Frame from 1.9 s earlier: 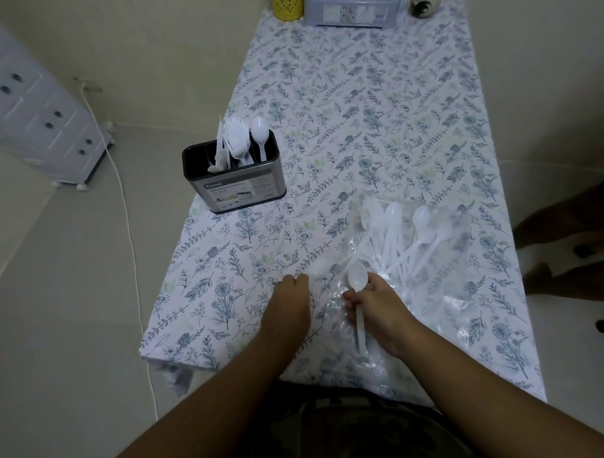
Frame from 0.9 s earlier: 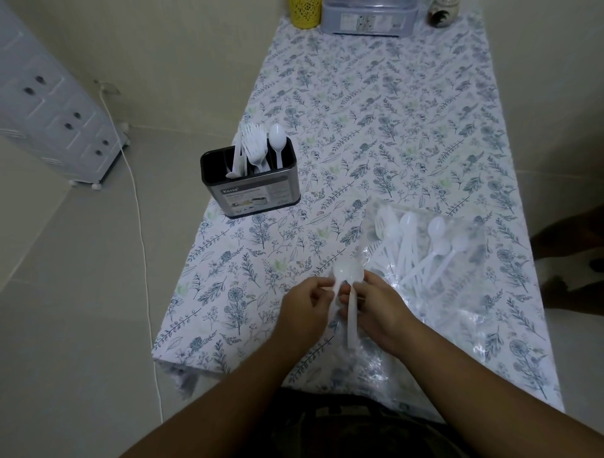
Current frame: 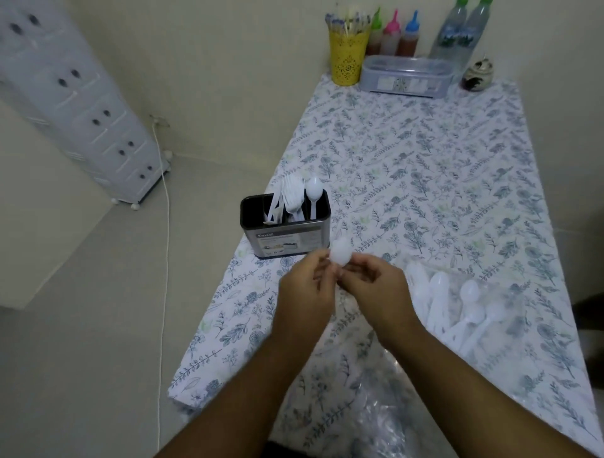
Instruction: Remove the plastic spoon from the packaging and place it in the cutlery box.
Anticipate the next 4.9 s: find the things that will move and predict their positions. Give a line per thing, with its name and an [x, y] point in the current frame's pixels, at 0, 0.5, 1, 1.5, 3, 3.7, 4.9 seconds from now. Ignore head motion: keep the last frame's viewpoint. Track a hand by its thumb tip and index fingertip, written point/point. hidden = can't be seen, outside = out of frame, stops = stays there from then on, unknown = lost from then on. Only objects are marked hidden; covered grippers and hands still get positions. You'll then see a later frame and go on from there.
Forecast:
white plastic spoon: [340, 260] [320, 187] [316, 196] stops
white plastic spoon: [338, 260] [319, 185] hidden hidden hidden hidden hidden
clear plastic bag: [439, 359] [439, 359] [443, 374] [429, 357] [447, 352] [452, 350] [400, 347]
bunch of white plastic forks and spoons: [448, 312] [448, 312] [448, 312] [479, 313] [477, 331] [477, 331] [445, 333]
left hand: [333, 264]/[335, 251] [309, 183]/[308, 176] [393, 368]/[398, 351] [379, 359]/[387, 350] [338, 408]/[350, 372] [339, 404]/[366, 364] [335, 320]/[342, 330]
right hand: [337, 271]/[338, 257] [321, 194]/[319, 182] [423, 340]/[412, 334] [407, 440]/[412, 392] [361, 364]/[374, 382] [391, 369]/[405, 384] [464, 373]/[469, 327]

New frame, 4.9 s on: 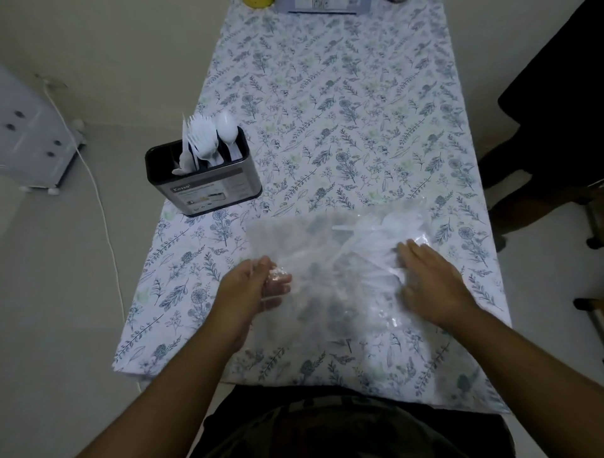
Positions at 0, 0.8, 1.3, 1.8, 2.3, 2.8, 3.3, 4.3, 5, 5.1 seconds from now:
clear plastic bag: [340, 274] [344, 267] [347, 281] [344, 290] [357, 284] [360, 295] [359, 297] [365, 289] [371, 293] [372, 292]
bunch of white plastic forks and spoons: [373, 250] [369, 258] [352, 282] [332, 290] [328, 289] [324, 305] [321, 303] stops
left hand: [265, 259]/[275, 268] [285, 275]/[286, 261] [291, 295]/[290, 286] [282, 298]/[280, 272] [291, 313]/[285, 281] [286, 320]/[286, 292] [279, 298]/[276, 268] [293, 322]/[279, 283] [289, 318]/[277, 281] [282, 308]/[271, 280]
right hand: [396, 283]/[399, 242] [406, 263]/[399, 261] [402, 282]/[393, 273] [379, 285]/[378, 277] [369, 278]/[364, 275] [380, 286]/[370, 276] [372, 295]/[375, 271] [355, 271]/[345, 261] [373, 275]/[365, 265] [376, 274]/[368, 264]

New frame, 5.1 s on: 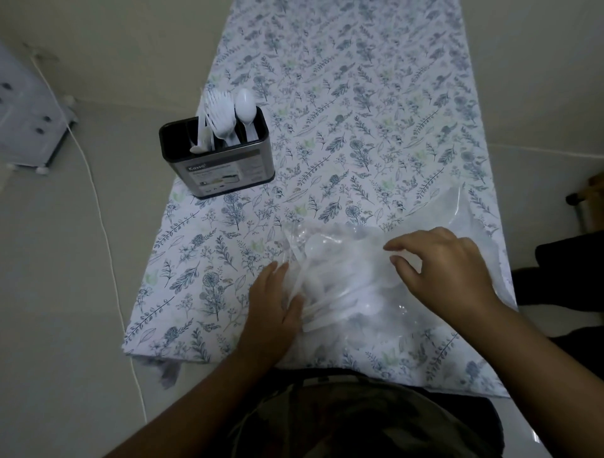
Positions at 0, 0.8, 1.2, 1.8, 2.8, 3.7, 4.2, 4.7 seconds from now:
clear plastic bag: [392, 279] [404, 277] [399, 273] [399, 275] [398, 275] [397, 270] [412, 251] [399, 240]
bunch of white plastic forks and spoons: [338, 286] [325, 279] [319, 291] [321, 290] [331, 284] [341, 278] [282, 270] [273, 232]
left hand: [298, 293]/[287, 265] [308, 274]/[309, 278] [300, 301]/[301, 287] [302, 289]/[312, 283] [340, 282]/[331, 262] [345, 286]/[336, 273] [279, 305]/[265, 298] [286, 260]/[265, 254]
right hand: [397, 261]/[389, 250] [303, 302]/[328, 303] [343, 278]/[342, 288] [358, 275]/[353, 285] [352, 271]/[348, 276] [367, 264]/[363, 272] [364, 260]/[357, 243] [362, 318]/[346, 310]

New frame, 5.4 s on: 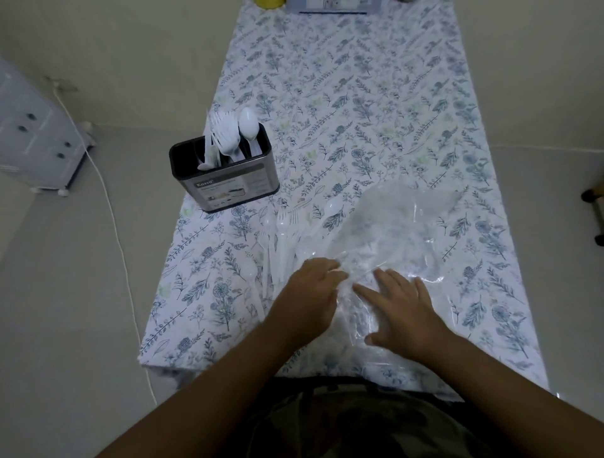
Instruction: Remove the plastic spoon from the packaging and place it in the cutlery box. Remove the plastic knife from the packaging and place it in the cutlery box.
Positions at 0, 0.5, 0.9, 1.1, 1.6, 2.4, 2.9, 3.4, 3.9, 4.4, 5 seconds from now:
clear plastic bag: [392, 269] [385, 277] [384, 279] [384, 283] [392, 278] [400, 276] stops
bunch of white plastic forks and spoons: [285, 247] [285, 247] [285, 247] [285, 247] [285, 247] [286, 243] [275, 251] [274, 241] stops
left hand: [331, 292]/[343, 272] [351, 242]/[349, 214] [356, 279]/[355, 202] [356, 283]/[356, 199] [353, 310]/[353, 273] [297, 258]/[279, 243] [273, 258]/[266, 242] [301, 272]/[291, 273] [308, 276]/[295, 265] [296, 272]/[296, 264] [331, 282]/[337, 277]
right hand: [362, 337]/[356, 279] [377, 342]/[375, 291] [385, 265]/[402, 209] [389, 268]/[411, 209] [377, 329]/[377, 276] [364, 334]/[354, 308] [347, 311]/[335, 294] [333, 310]/[321, 288] [343, 293]/[336, 279] [347, 287]/[338, 277] [324, 268]/[317, 283]

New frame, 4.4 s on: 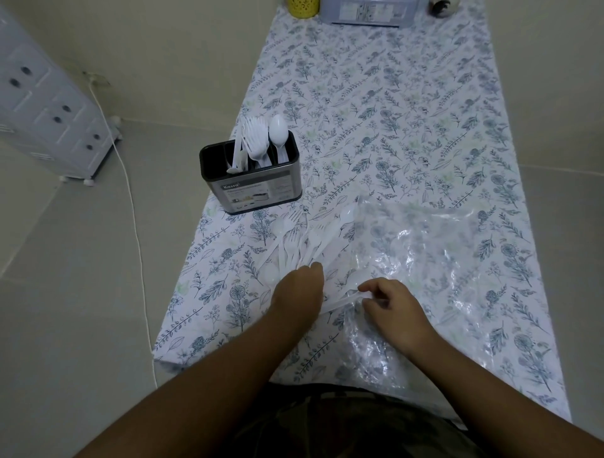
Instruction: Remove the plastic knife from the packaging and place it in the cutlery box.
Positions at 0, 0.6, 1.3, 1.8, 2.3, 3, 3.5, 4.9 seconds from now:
bunch of white plastic knives: hidden [353, 278] [372, 298] [377, 301] [378, 299] [373, 296] [366, 297] [374, 303]
left hand: [314, 281]/[315, 272] [351, 294]/[357, 290] [331, 287]/[330, 290] [320, 267]/[306, 260] [318, 285]/[315, 292] [311, 281]/[300, 279] [350, 304]/[353, 307] [289, 277]/[284, 285]
right hand: [365, 300]/[357, 290] [344, 279]/[336, 294] [356, 288]/[350, 293] [364, 292]/[357, 303] [359, 291]/[355, 294] [361, 295]/[354, 294] [346, 285]/[332, 295] [356, 299]/[349, 294]

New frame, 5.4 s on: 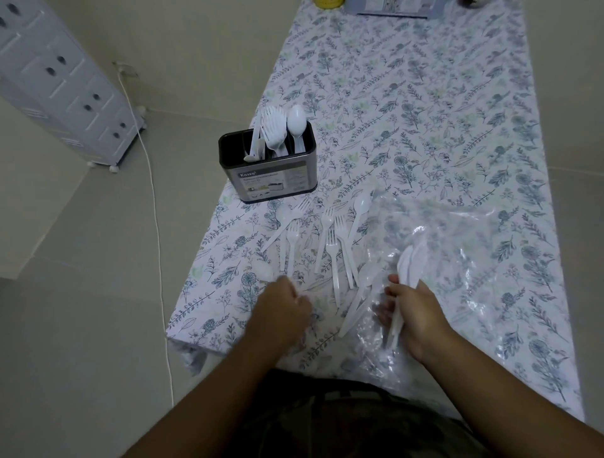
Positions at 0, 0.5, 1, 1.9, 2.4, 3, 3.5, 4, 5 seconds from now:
bunch of white plastic forks and spoons: [319, 250] [320, 246] [303, 243] stops
bunch of white plastic knives: [404, 288] [384, 276] [407, 273] [365, 256] [343, 260] [251, 144] [221, 120] [219, 138] [223, 137]
left hand: [307, 291]/[299, 298] [328, 284]/[324, 261] [350, 269]/[347, 254] [365, 263]/[367, 251] [335, 265]/[331, 250] [238, 156]/[237, 138] [211, 129]/[208, 125] [203, 140]/[201, 129] [305, 247]/[304, 253]
right hand: [388, 289]/[385, 280] [364, 272]/[363, 264] [386, 260]/[380, 258] [372, 258]/[355, 275] [343, 263]/[337, 284] [249, 160]/[241, 150] [214, 125]/[217, 118] [229, 135]/[239, 134] [329, 240]/[332, 236]

